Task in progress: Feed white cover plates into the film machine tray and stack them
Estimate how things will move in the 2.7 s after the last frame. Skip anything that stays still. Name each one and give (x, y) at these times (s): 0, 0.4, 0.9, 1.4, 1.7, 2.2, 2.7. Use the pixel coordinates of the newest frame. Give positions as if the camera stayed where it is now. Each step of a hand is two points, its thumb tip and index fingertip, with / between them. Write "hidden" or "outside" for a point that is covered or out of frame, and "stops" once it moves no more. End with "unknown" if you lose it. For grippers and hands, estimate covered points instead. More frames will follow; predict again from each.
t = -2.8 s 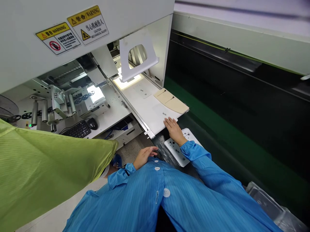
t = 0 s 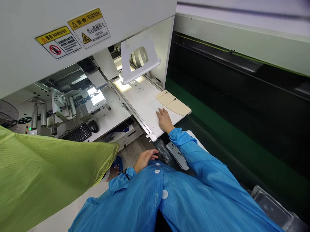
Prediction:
white cover plate: (158, 109) (157, 108) (157, 107) (156, 107) (154, 104) stops
right hand: (161, 117)/(156, 112) (161, 117)/(156, 112) (161, 117)/(157, 113) (161, 116)/(158, 113) (160, 116)/(157, 112) (157, 118)/(155, 115) (160, 121)/(157, 118)

